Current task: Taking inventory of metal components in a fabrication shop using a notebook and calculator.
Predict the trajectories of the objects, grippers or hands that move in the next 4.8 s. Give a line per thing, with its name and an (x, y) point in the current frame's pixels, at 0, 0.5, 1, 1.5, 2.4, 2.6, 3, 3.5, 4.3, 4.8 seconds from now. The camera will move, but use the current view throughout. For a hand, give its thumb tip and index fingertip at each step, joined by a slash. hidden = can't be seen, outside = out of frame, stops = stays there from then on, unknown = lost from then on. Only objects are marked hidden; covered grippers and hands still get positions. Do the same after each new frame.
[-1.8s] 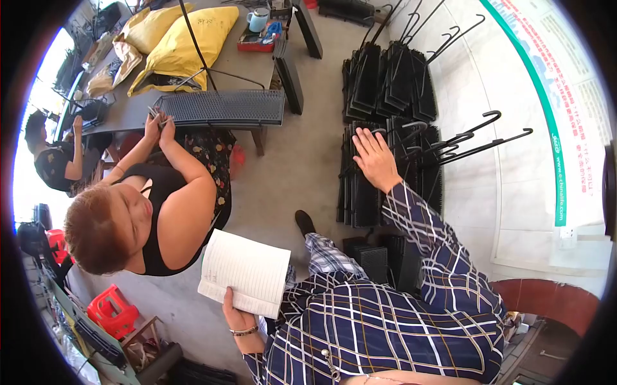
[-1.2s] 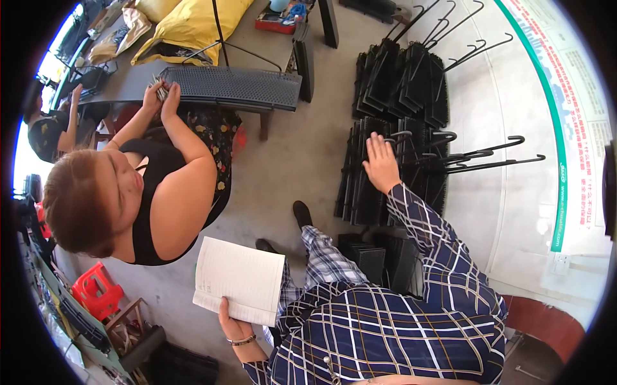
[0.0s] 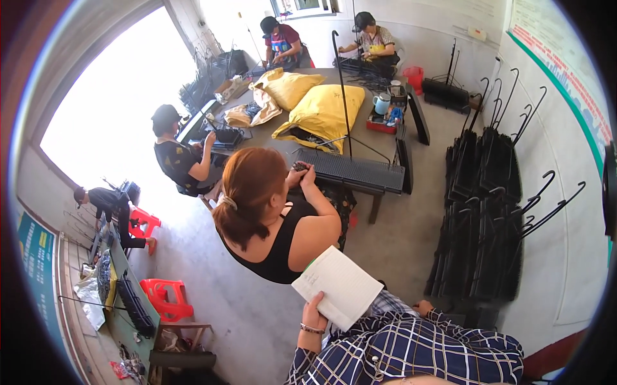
white lined notebook: (337, 288) (358, 267) (377, 253) (360, 256) (376, 257) (375, 257) (355, 254) (356, 264) (359, 280) (354, 296)
white pen with black tip: hidden hidden hidden hidden hidden hidden hidden (433, 207) (429, 263) (426, 277)
left hand: (322, 294)/(321, 286) (343, 272)/(342, 267) (359, 253)/(361, 249) (342, 257)/(344, 252) (354, 254)/(357, 247) (356, 255)/(360, 249) (338, 254)/(341, 247) unknown
right hand: (412, 309)/(413, 307) (414, 288)/(414, 289) (422, 298)/(422, 299) (405, 293)/(405, 292) (392, 271)/(389, 268) (391, 270)/(388, 266) (380, 253)/(376, 253) (433, 207)/(427, 206) (424, 254)/(424, 245) (426, 270)/(421, 266)

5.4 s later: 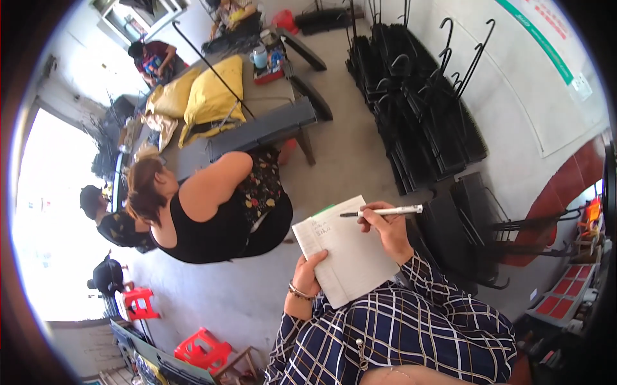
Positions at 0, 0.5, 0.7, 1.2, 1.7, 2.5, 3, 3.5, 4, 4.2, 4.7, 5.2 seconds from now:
white lined notebook: (345, 250) (336, 270) (333, 279) (332, 281) (335, 283) stops
white pen with black tip: (383, 212) (361, 245) (357, 261) (361, 274) stops
left hand: (324, 254)/(327, 244) (319, 274)/(320, 259) (315, 283)/(317, 267) (316, 286)/(318, 270) (324, 283)/(325, 270) stops
right hand: (367, 213)/(363, 211) (340, 250)/(337, 246) (334, 264)/(329, 259) (332, 275)/(331, 270) (332, 271)/(329, 268) (333, 273)/(333, 269) stops

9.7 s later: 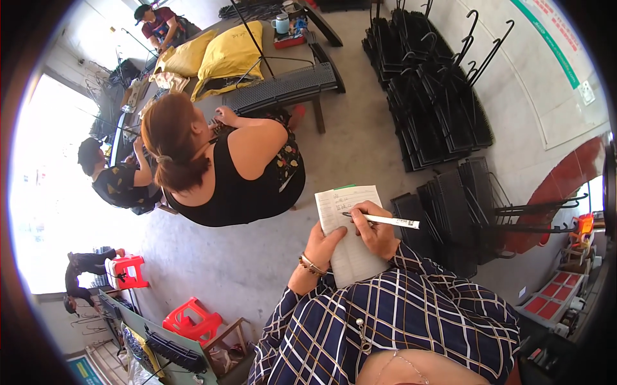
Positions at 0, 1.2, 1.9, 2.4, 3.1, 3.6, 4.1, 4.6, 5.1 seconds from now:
white lined notebook: (354, 236) (351, 236) (349, 236) (349, 235) (348, 235) (348, 229) (276, 266) (206, 296) (153, 304)
white pen with black tip: (382, 219) (374, 223) (375, 221) (383, 216) (381, 214) (390, 196) (281, 251) (188, 288) (124, 274)
left hand: (345, 231)/(343, 215) (343, 229)/(342, 216) (341, 229)/(340, 216) (341, 229)/(341, 217) (340, 230)/(339, 218) (337, 229)/(336, 220) (273, 270)/(269, 256) (205, 304)/(205, 295) (154, 310)/(157, 307)
right hand: (355, 214)/(353, 214) (351, 215)/(352, 215) (352, 214)/(353, 215) (358, 209)/(357, 212) (357, 209)/(357, 212) (364, 187)/(359, 187) (257, 243)/(252, 235) (177, 287)/(171, 282) (122, 281)/(119, 277)

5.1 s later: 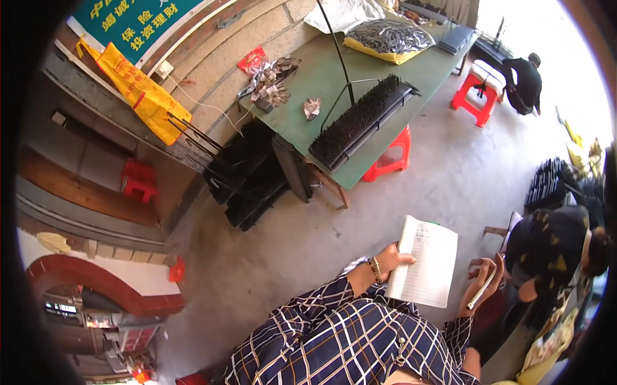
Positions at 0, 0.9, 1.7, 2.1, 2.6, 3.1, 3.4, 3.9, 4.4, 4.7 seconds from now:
white lined notebook: (423, 261) (502, 129) (517, 81) (517, 73) (523, 71) (515, 75) (514, 81) (517, 75) (515, 66) (516, 67)
white pen with black tip: (483, 287) (536, 139) (540, 83) (537, 68) (537, 65) (528, 60) (524, 65) (526, 59) stops
left hand: (415, 262)/(417, 250) (497, 124)/(494, 123) (514, 79)/(512, 79) (514, 69)/(511, 71) (521, 69)/(517, 68) (516, 75)/(508, 73) (516, 80)/(505, 79) (518, 73)/(508, 72) (518, 66)/(509, 63) (519, 68)/(511, 66)
right hand: (487, 263)/(496, 255) (533, 127)/(535, 125) (536, 74)/(535, 74) (534, 62)/(530, 60) (529, 59)/(527, 58) (522, 56)/(519, 56) (521, 64)/(517, 64) (522, 56)/(518, 55) stops

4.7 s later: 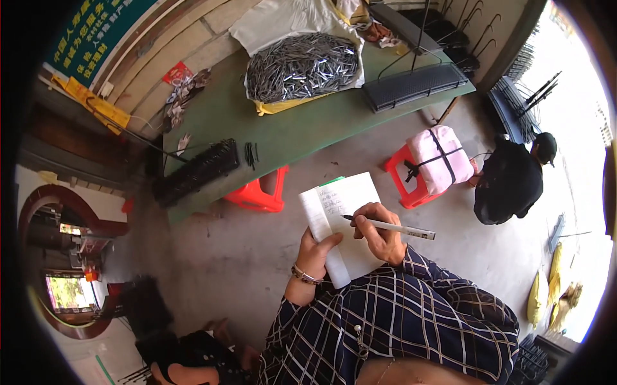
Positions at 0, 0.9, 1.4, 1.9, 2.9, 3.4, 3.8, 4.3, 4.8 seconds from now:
white lined notebook: (346, 228) (341, 242) (335, 245) (336, 244) stops
white pen with black tip: (390, 226) (364, 247) (359, 245) (359, 248) (371, 241) (367, 242) (369, 239) (373, 239) (371, 232)
left hand: (340, 236)/(335, 219) (333, 247)/(330, 230) (328, 248)/(324, 230) (330, 248)/(326, 230) (330, 248)/(328, 230) stops
right hand: (362, 218)/(359, 218) (339, 234)/(337, 233) (335, 236)/(333, 234) (334, 237)/(334, 235) (346, 231)/(345, 233) (345, 230)/(344, 232) (346, 228)/(346, 229) stops

